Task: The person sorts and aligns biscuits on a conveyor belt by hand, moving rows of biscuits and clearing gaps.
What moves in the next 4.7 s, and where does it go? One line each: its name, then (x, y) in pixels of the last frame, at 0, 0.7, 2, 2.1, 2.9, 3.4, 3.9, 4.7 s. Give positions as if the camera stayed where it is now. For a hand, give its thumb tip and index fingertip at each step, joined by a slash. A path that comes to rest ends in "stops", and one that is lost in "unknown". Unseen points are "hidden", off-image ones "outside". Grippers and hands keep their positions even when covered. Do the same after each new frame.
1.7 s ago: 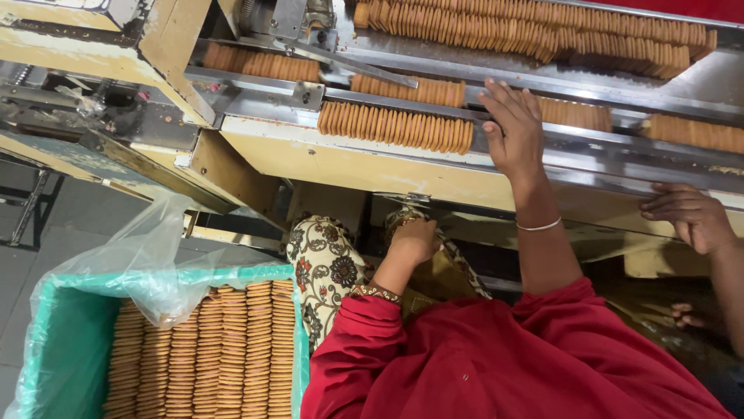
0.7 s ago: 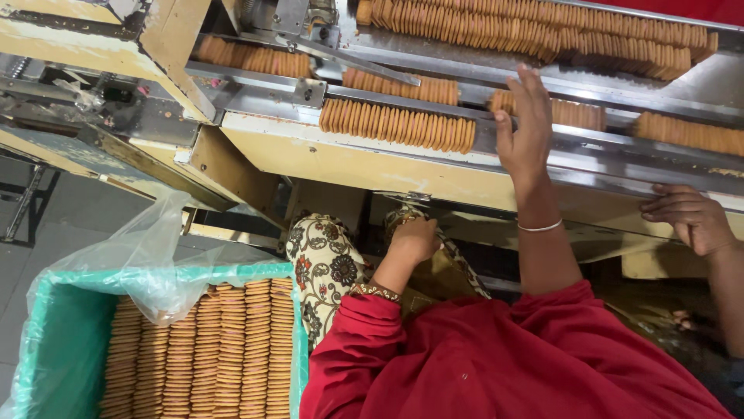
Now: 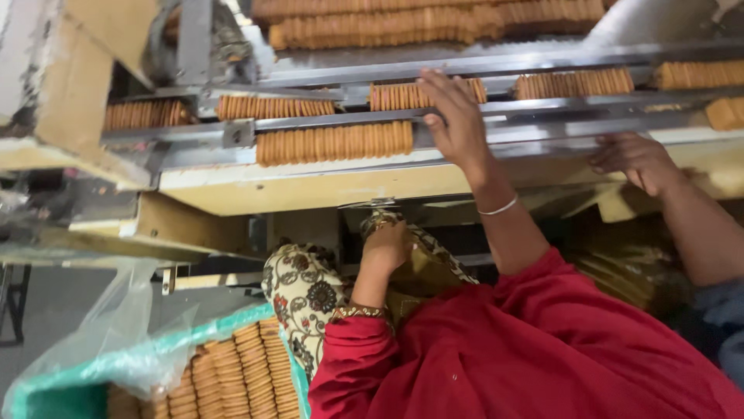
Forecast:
right hand: (426, 113)/(421, 80) (424, 105)/(422, 87) (430, 98)/(430, 95) (432, 101)/(433, 90) (420, 108)/(418, 102) (413, 118)/(412, 97) (424, 107)/(426, 103) (422, 112)/(420, 90)

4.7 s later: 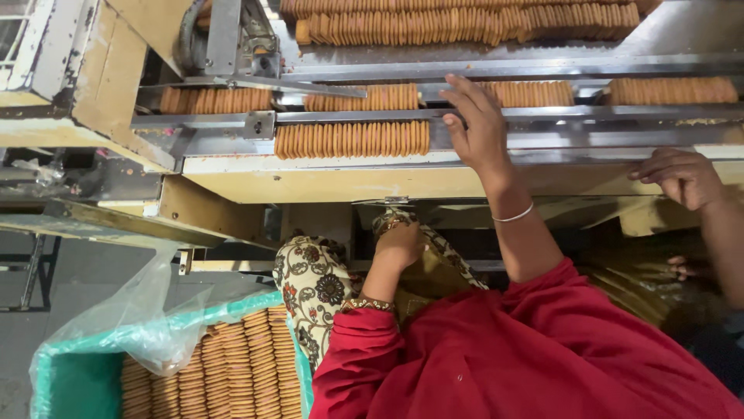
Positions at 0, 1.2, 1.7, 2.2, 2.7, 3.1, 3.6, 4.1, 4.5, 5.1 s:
left hand: (425, 247)/(416, 228) (423, 248)/(412, 225) (423, 249)/(414, 224) (423, 249)/(415, 230) (425, 250)/(416, 227) (432, 247)/(420, 230) (426, 254)/(419, 228) (280, 233)/(329, 181) (278, 246)/(325, 197) (278, 225)/(306, 198)
right hand: (444, 113)/(444, 92) (451, 110)/(451, 93) (462, 95)/(476, 71) (458, 99)/(463, 79) (481, 98)/(514, 56) (474, 112)/(549, 55) (482, 112)/(544, 53) (481, 100)/(533, 44) (484, 105)/(529, 45) (477, 91)/(511, 44)

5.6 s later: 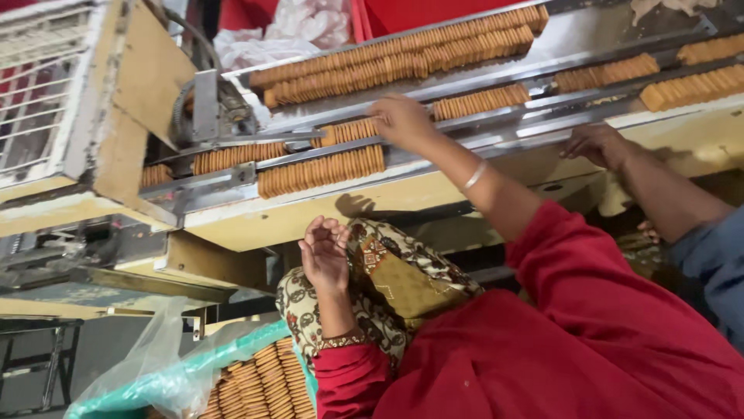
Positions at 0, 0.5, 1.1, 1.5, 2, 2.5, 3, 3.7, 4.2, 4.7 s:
small stack of golden biscuits: hidden hidden (450, 135) (495, 134) (553, 128) (613, 108) (674, 83) (550, 109) (519, 84) (525, 88)
left hand: (298, 245)/(321, 221) (378, 173)/(370, 161) (447, 142)/(433, 112) (467, 129)/(472, 122) (527, 140)/(536, 135) (538, 136)/(548, 128) (524, 138)/(534, 124) (552, 131)/(510, 62) (421, 174)/(412, 146) (427, 210)/(415, 185)
right hand: (378, 123)/(372, 114) (378, 136)/(389, 121) (454, 131)/(458, 118) (507, 121)/(508, 119) (563, 121)/(574, 115) (621, 89)/(627, 90) (697, 79)/(702, 73) (545, 105)/(545, 100) (527, 100)/(520, 71) (523, 103)/(522, 68)

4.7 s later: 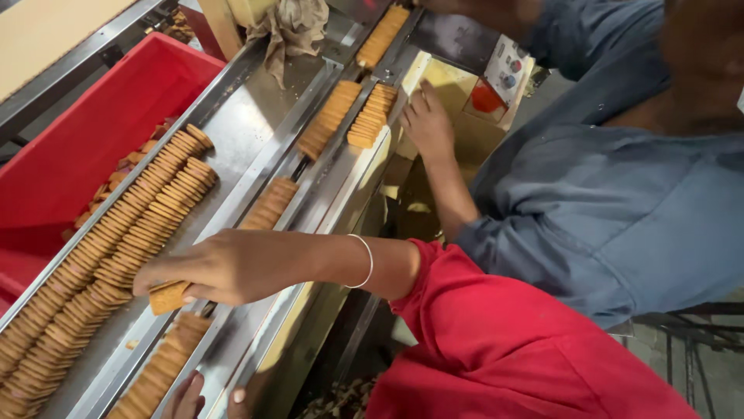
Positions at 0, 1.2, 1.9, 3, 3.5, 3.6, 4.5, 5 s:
small stack of golden biscuits: (170, 297) hidden (281, 166) (340, 141) hidden hidden hidden hidden
left hand: (233, 388)/(194, 381) outside outside outside outside outside outside outside
right hand: (187, 306)/(140, 289) (240, 229)/(223, 224) (286, 172)/(276, 164) (348, 145)/(344, 130) (273, 217)/(260, 207) (198, 316)/(182, 310) (168, 299)/(167, 290) (182, 293)/(184, 280)

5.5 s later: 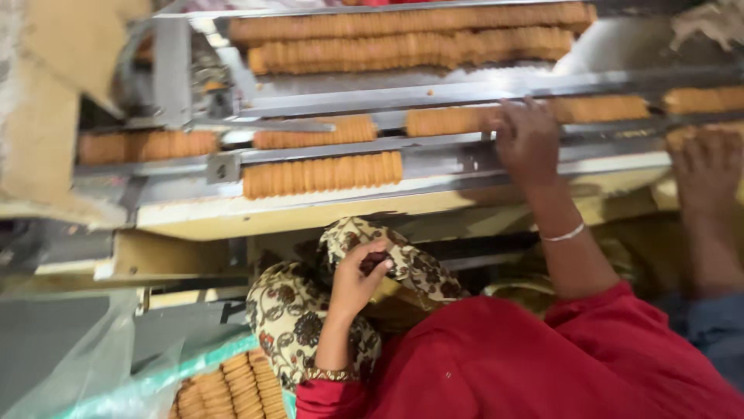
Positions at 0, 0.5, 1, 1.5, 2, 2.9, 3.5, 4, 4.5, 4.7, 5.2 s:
golden sandwich biscuit: hidden hidden hidden hidden hidden hidden hidden hidden (385, 278) (433, 245) (481, 221)
left hand: (388, 263)/(383, 245) (387, 263)/(382, 245) (391, 264)/(385, 246) (388, 262)/(383, 242) (389, 258)/(384, 243) (340, 293)/(331, 284) (199, 391)/(191, 389) (251, 317)/(239, 320) (390, 274)/(380, 259) (424, 258)/(419, 243) (426, 266)/(429, 259)
right hand: (485, 121)/(497, 112) (359, 145)/(336, 118) (414, 137)/(393, 121) (398, 131)/(374, 125) (419, 144)/(408, 130) (448, 118)/(426, 102) (412, 159)/(402, 142) (420, 169)/(412, 153) (437, 224)/(436, 212) (455, 255)/(446, 230) (475, 230)/(473, 209)

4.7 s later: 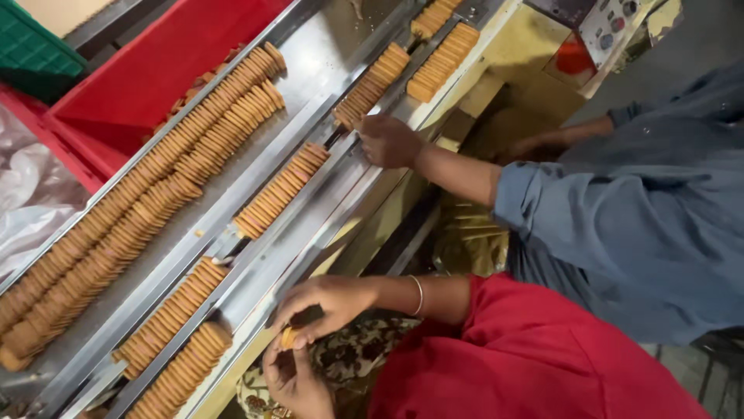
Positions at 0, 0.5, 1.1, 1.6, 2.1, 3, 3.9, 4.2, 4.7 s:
golden sandwich biscuit: (288, 338) (306, 284) (286, 74) (280, 89) hidden hidden hidden hidden hidden
left hand: (297, 345)/(284, 335) (313, 340)/(313, 328) (334, 333)/(334, 328) (330, 330)/(331, 326) (320, 334)/(320, 331) (324, 331)/(323, 329) stops
right hand: (303, 340)/(278, 327) (309, 296)/(288, 284) (295, 69)/(277, 60) (288, 86)/(266, 74) (272, 97)/(254, 61) (263, 203)/(262, 192) (243, 245)/(234, 230) (244, 246)/(231, 225) (245, 245)/(232, 221)

